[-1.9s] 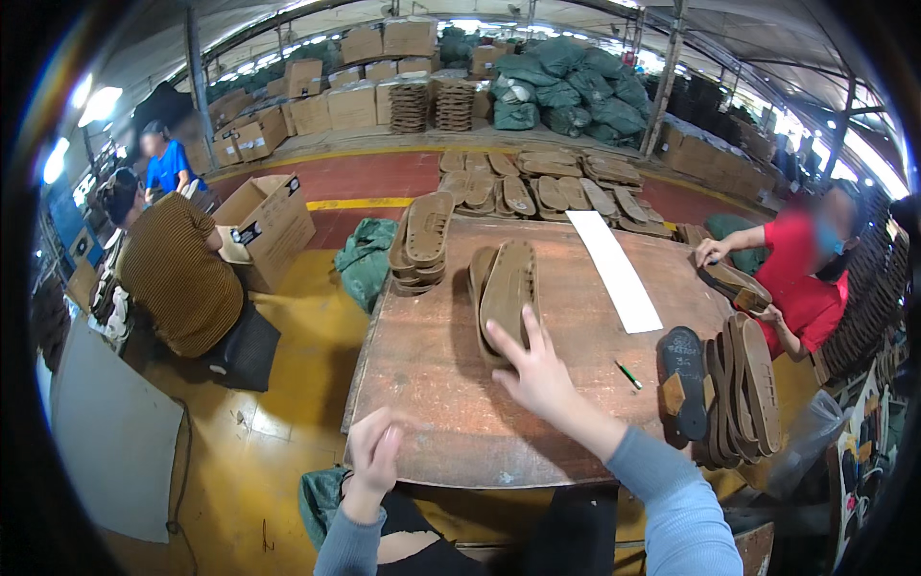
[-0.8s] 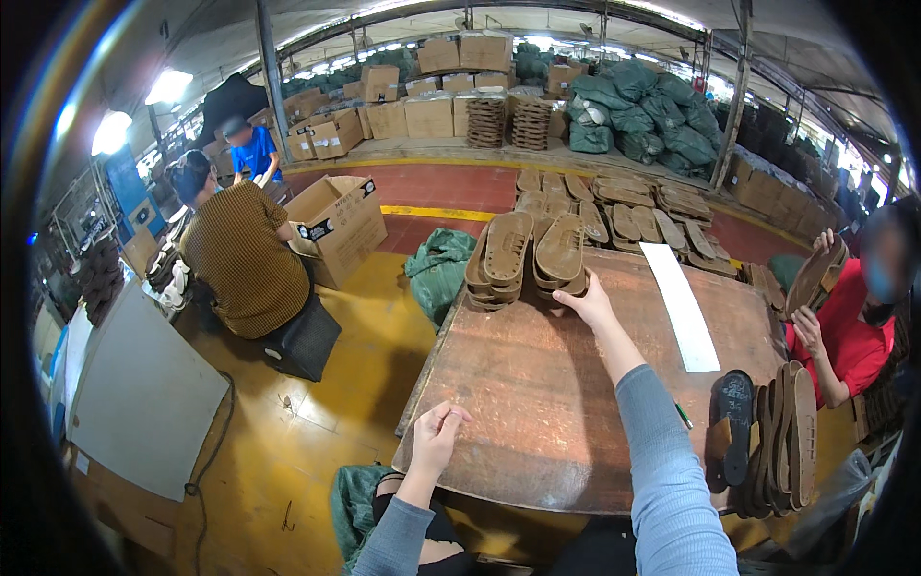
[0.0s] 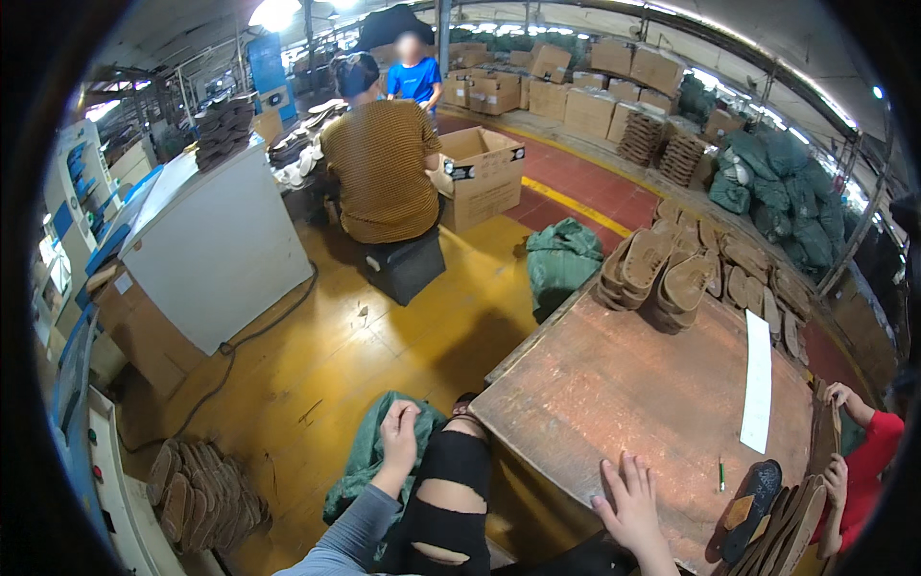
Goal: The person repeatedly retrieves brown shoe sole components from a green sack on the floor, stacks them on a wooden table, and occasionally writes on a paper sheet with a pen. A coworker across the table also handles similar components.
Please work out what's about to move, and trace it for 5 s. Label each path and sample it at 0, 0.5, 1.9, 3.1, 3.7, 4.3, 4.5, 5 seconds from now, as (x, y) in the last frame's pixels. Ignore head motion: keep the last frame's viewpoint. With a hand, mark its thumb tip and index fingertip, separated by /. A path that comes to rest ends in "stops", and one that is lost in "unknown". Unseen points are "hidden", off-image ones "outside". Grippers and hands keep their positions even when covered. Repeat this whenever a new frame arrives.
stack of brown shoe soles: hidden hidden hidden hidden (410, 502) (363, 411) (536, 388) (637, 449)
left hand: (408, 411)/(415, 416) (434, 527)/(438, 515) (406, 503)/(381, 468) (394, 509)/(400, 481) (411, 519)/(405, 489) (353, 451)/(337, 376) (483, 438)/(521, 344) (611, 477)/(668, 415)
right hand: (592, 502)/(606, 465) (565, 479)/(574, 440) (565, 497)/(582, 449) (566, 497)/(581, 450) (562, 492)/(570, 449) (566, 482)/(585, 442) (600, 498)/(646, 445) (630, 486)/(674, 424)

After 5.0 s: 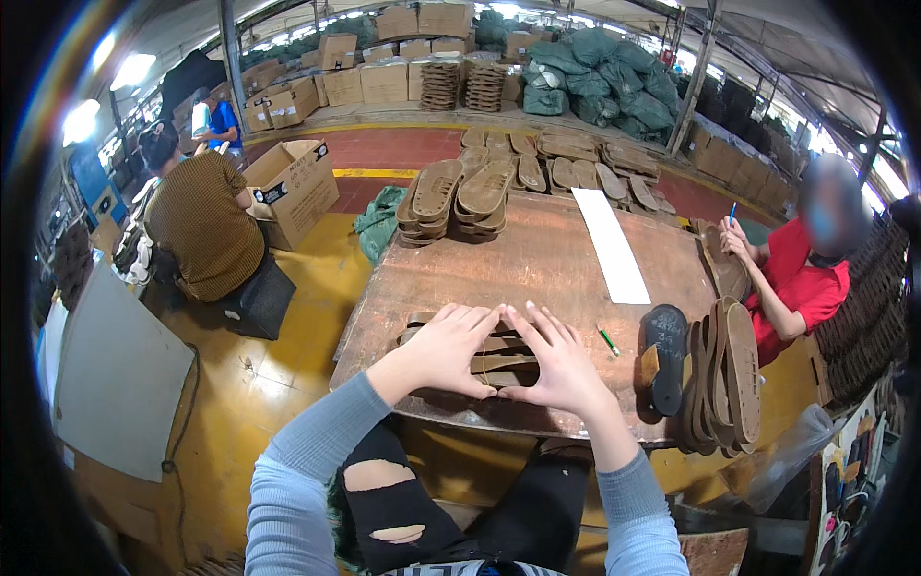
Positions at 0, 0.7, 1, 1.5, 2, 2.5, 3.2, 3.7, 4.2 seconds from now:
yellow rubber band: (485, 360) (479, 366) hidden hidden hidden (477, 347) (481, 328) (473, 319) (759, 331)
left hand: (483, 393)/(503, 312) (464, 395)/(461, 318) (470, 395)/(464, 321) (477, 399)/(469, 318) (477, 406)/(469, 305) (472, 405)/(464, 304) (478, 405)/(458, 303) (479, 400)/(455, 299) (465, 403)/(453, 307)
right hand: (506, 392)/(510, 317) (487, 392)/(493, 391) (623, 350)/(624, 353) (583, 339)/(587, 335) (499, 366)/(506, 367) (483, 364)/(489, 365) (493, 334)/(497, 335) (491, 324)/(495, 326) (767, 346)/(771, 349)

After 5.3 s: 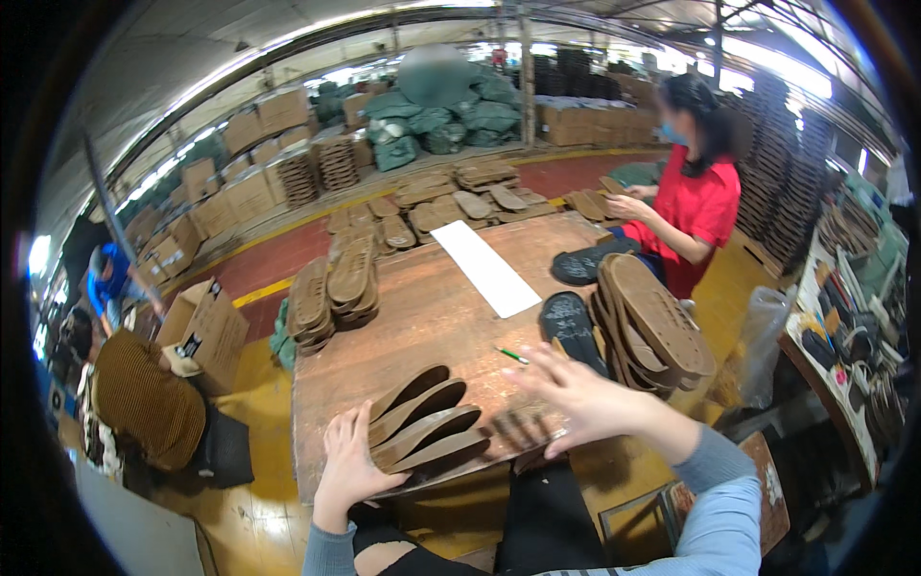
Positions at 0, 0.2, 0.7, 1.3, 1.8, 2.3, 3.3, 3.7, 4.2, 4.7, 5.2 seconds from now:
stack of brown shoe soles: (410, 425) (423, 435) (421, 445) (340, 299) (330, 249) stops
left hand: (402, 477)/(365, 403) (407, 486)/(374, 410) (400, 494)/(374, 414) (269, 302)/(277, 292) (292, 247)/(293, 254) (256, 426)/(250, 417) (383, 566)/(380, 566) (374, 574)/(366, 573) (377, 573)/(364, 574) (388, 573)/(369, 574) outside
right hand: (554, 445)/(513, 366) (487, 452)/(431, 363) (487, 462)/(448, 419) (379, 256)/(390, 245) (355, 215)/(365, 222) (399, 330)/(392, 315) (453, 445)/(443, 432) (454, 451)/(445, 436) (452, 458)/(443, 442) stops

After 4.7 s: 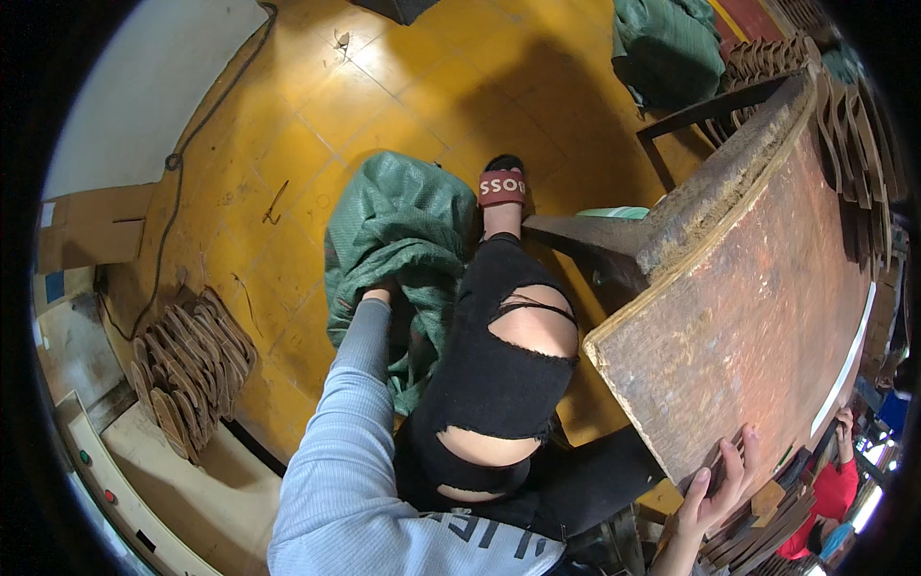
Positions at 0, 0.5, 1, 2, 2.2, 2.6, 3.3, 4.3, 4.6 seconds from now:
stack of brown shoe soles: hidden hidden (366, 365) (790, 429) (773, 445) (777, 427) (780, 428) (779, 432) (782, 425)
yellow rubber band: hidden hidden hidden (813, 495) (813, 495) hidden hidden hidden (775, 524)
left hand: (410, 263)/(390, 238) (416, 294)/(397, 261) (359, 397)/(309, 342) (733, 437)/(833, 367) (721, 453)/(828, 374) (721, 453)/(832, 374) (736, 448)/(833, 358) (734, 453)/(831, 371) (724, 439)/(831, 374)
right hand: (704, 469)/(725, 444) (702, 465)/(720, 438) (698, 441)/(716, 415) (776, 467)/(812, 438) (790, 467)/(800, 442) (801, 389)/(800, 386) (813, 501)/(817, 502) (812, 519)/(810, 522) (759, 498)/(766, 497)

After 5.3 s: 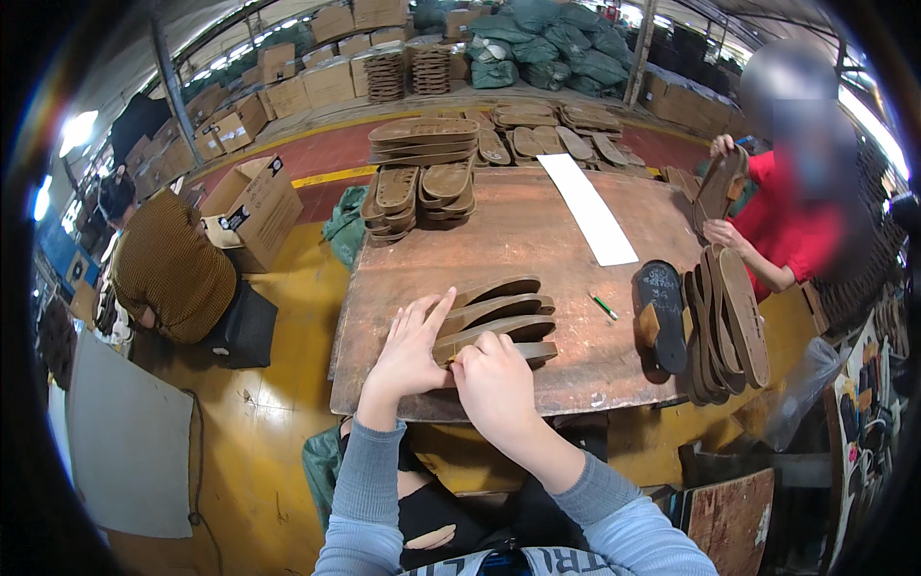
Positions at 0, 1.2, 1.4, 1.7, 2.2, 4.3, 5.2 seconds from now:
stack of brown shoe soles: (482, 325) (481, 338) (482, 334) (479, 334) (480, 337) (424, 169) (422, 167)
yellow rubber band: hidden (785, 340) (857, 385) (855, 434) (852, 449) hidden hidden
left hand: (456, 372)/(451, 291) (456, 382)/(446, 295) (448, 381)/(441, 293) (437, 381)/(436, 294) (439, 383)/(436, 297) (372, 158)/(363, 170) (384, 159)/(371, 150)
right hand: (458, 368)/(465, 365) (783, 345)/(787, 348) (855, 386)/(856, 393) (854, 432)/(856, 436) (860, 437)/(861, 443) (472, 149)/(477, 154) (462, 143)/(486, 140)

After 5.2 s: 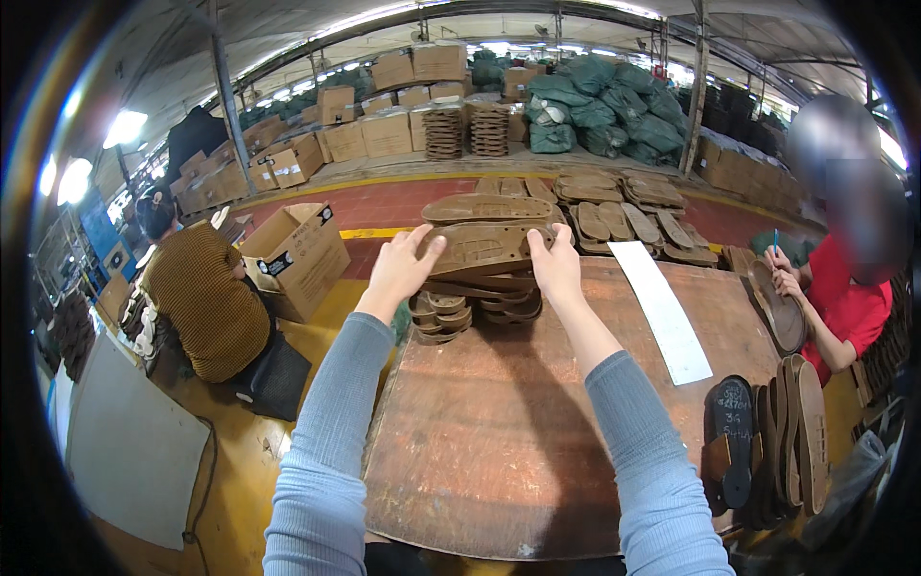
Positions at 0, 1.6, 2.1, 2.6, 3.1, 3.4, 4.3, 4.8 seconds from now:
long white paper sheet: (663, 310) (663, 310) (539, 482) (531, 490) (508, 491) (548, 479) (567, 471) (568, 470)
green pen: hidden hidden (681, 430) (668, 450) (649, 471) (654, 464) (642, 464) (641, 465)
right hand: (532, 230)/(557, 226) (629, 441)/(630, 433) (674, 433)/(681, 409) (667, 446)/(669, 421) (643, 463)/(631, 449) (653, 457)/(641, 438) (651, 465)/(633, 451) (648, 466)/(631, 453)

